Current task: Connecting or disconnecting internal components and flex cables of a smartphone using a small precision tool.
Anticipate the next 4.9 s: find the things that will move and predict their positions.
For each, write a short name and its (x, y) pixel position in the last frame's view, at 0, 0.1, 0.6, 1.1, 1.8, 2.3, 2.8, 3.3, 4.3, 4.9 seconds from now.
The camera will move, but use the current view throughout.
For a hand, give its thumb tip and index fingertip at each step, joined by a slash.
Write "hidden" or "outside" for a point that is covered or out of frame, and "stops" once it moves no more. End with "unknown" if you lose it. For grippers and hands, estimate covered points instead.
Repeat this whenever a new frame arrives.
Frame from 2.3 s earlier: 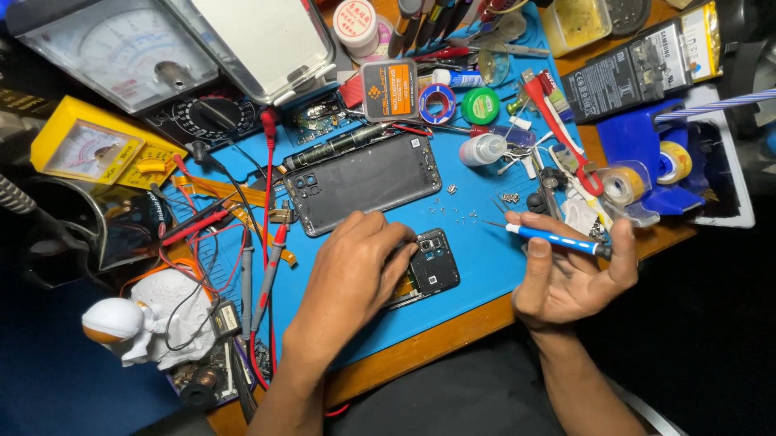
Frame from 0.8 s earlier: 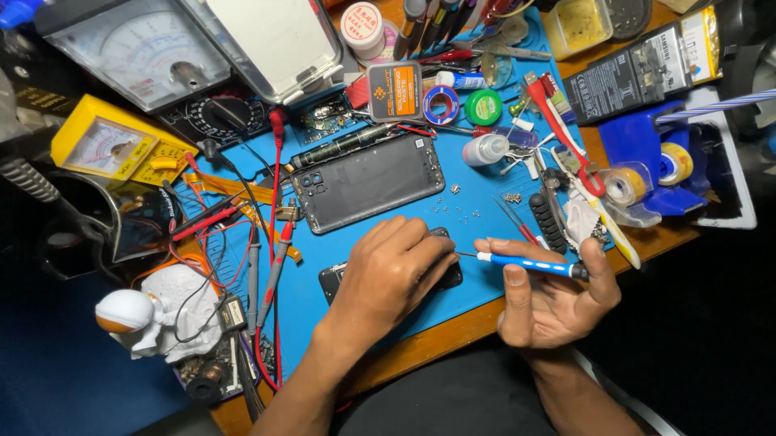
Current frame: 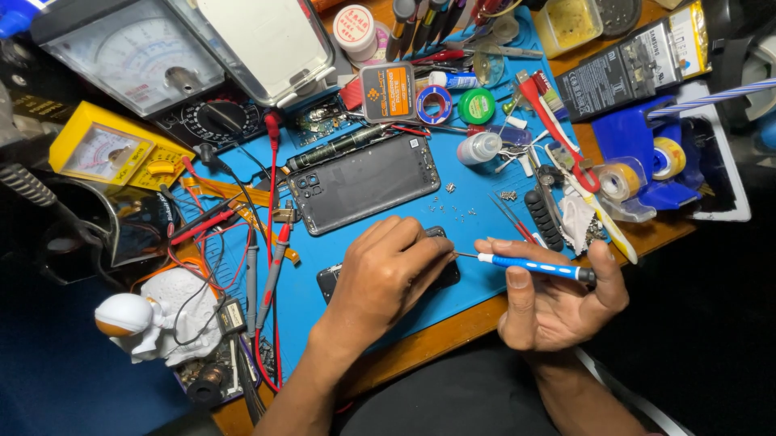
blue and white precision screwdriver: (531, 265) (532, 265) (528, 262) (524, 260) (485, 274) (507, 286) (502, 281) (481, 279) stops
left hand: (446, 246)/(448, 252) (446, 246)/(448, 252) (447, 246)/(448, 252) (449, 247)/(447, 253) (390, 227)/(382, 223) (426, 265)/(397, 247) stops
right hand: (517, 265)/(605, 245) (519, 266)/(608, 245) (509, 263)/(600, 241) (506, 261)/(595, 236) (471, 278)/(528, 261) (494, 292)/(552, 277) (487, 285)/(541, 269) (481, 287)/(498, 270) (504, 297)/(496, 262) (499, 286)/(494, 259)

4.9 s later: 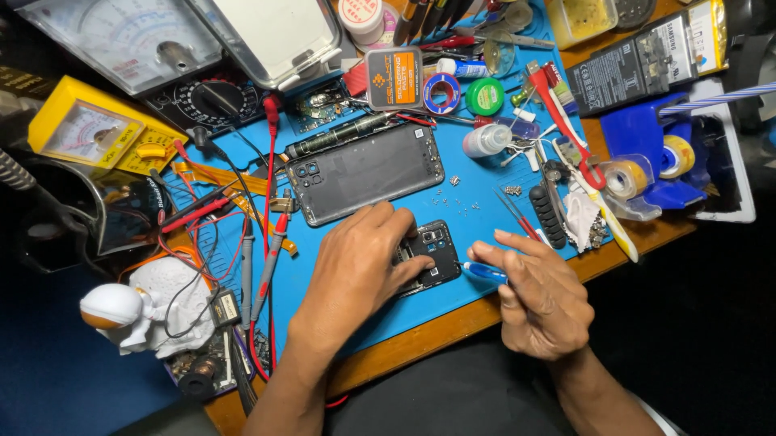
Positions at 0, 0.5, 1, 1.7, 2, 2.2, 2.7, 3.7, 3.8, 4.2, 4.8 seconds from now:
blue and white precision screwdriver: (487, 272) (475, 281) (484, 282) (508, 260) (505, 253) (510, 253) (510, 252) (508, 247) (511, 252) (510, 248) (558, 237)
right hand: (506, 283)/(504, 257) (476, 293)/(485, 284) (477, 290)/(489, 288) (501, 270)/(502, 231) (497, 263)/(502, 222) (504, 261)/(510, 218) (503, 261)/(509, 218) (502, 256)/(514, 206) (505, 262)/(517, 211) (504, 255)/(516, 207) (547, 237)/(600, 226)

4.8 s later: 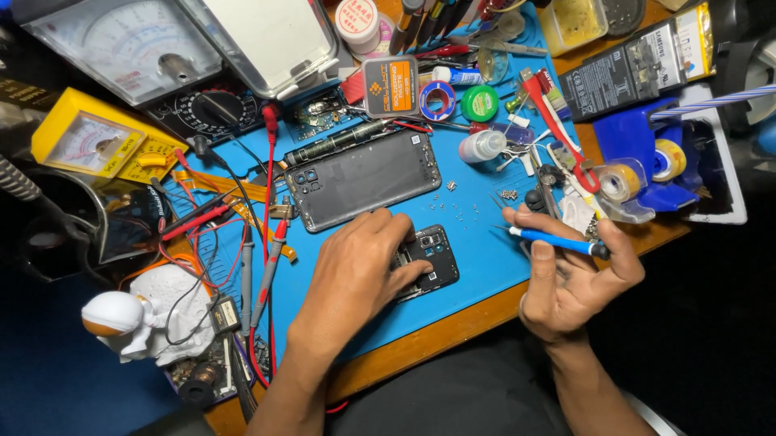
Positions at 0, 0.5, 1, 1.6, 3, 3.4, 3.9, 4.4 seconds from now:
blue and white precision screwdriver: (552, 240) (537, 234) (538, 230) (536, 227) (524, 252) stops
left hand: (427, 271)/(396, 253) (428, 271)/(397, 253) (433, 263)/(400, 252) (435, 258)/(405, 250) (453, 254)/(440, 249) stops
right hand: (542, 240)/(592, 228) (526, 238)/(575, 219) (527, 234)/(578, 214) (524, 231)/(572, 209) (514, 257)/(575, 220) stops

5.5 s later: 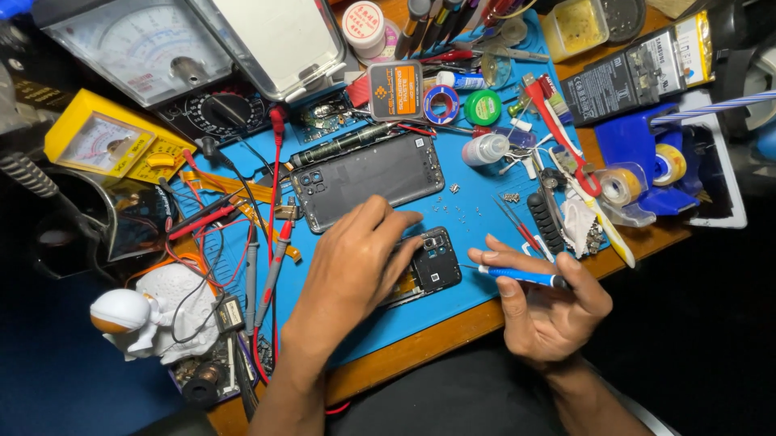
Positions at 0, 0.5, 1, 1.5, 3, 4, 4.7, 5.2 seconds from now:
blue and white precision screwdriver: (519, 275) (507, 288) (494, 287) (488, 291) hidden (515, 297) (527, 241) (502, 278)
left hand: (422, 238)/(416, 222) (425, 256)/(407, 237) (426, 240)/(404, 237) (426, 246)/(402, 238) (424, 263)/(401, 250) (425, 263)/(401, 249) (434, 280)/(404, 245) (404, 227)/(393, 236)
right hand: (503, 278)/(564, 257) (494, 291)/(540, 274) (482, 293)/(517, 275) (512, 327)/(504, 281) (489, 316)/(490, 297) (499, 299)/(559, 293) (514, 246)/(568, 195) (501, 275)/(513, 223)

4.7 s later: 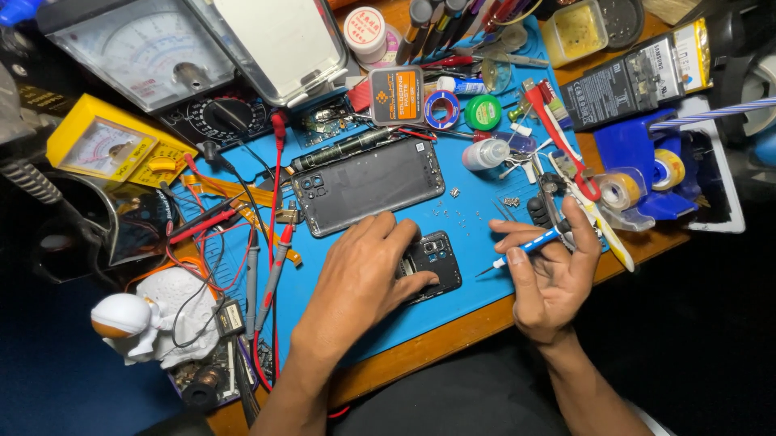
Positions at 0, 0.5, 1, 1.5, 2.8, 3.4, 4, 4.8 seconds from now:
blue and white precision screwdriver: (529, 246) (503, 282) (483, 289) (519, 276) (485, 266) (509, 264) (525, 232) (537, 240)
left hand: (436, 283)/(406, 248) (407, 231)/(395, 240) (402, 227)/(396, 234) (407, 230)/(402, 234) (410, 231)/(408, 234) (411, 232)/(409, 235) (411, 233)/(408, 235) (434, 252)/(431, 241)
right hand: (516, 250)/(570, 200) (502, 279)/(515, 227) (478, 289)/(485, 235) (520, 271)/(545, 220) (475, 267)/(476, 220) (499, 262)/(511, 213) (515, 231)/(567, 219) (529, 238)/(590, 224)

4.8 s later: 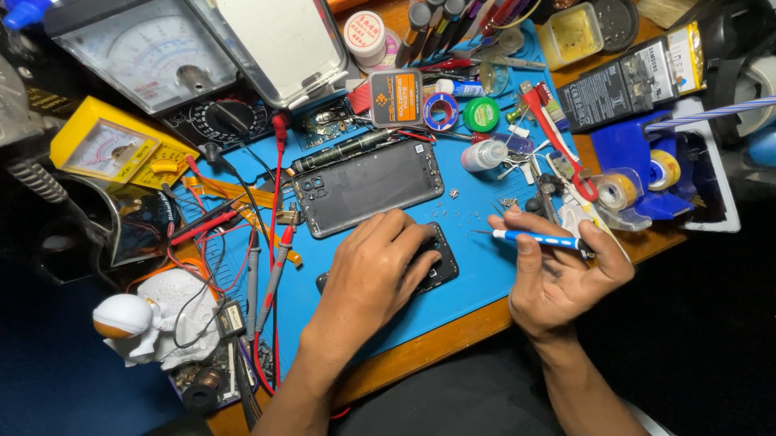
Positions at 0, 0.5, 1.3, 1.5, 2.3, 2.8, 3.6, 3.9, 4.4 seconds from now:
blue and white precision screwdriver: (536, 239) (524, 227) (518, 228) (515, 225) (527, 245) (542, 237) (462, 239) (493, 270) (462, 318)
left hand: (434, 252)/(431, 240) (432, 249)/(428, 240) (432, 249)/(428, 240) (432, 248)/(427, 240) (437, 255)/(434, 239) (436, 251)/(432, 241) (392, 214)/(389, 218) (394, 222)/(386, 221) (395, 226)/(386, 223)
right hand: (528, 237)/(588, 222) (514, 224)/(569, 208) (509, 225)/(563, 208) (504, 223)/(554, 204) (520, 243)/(578, 226) (536, 235)/(596, 201) (461, 233)/(457, 196) (461, 256)/(484, 221) (432, 286)/(444, 273)

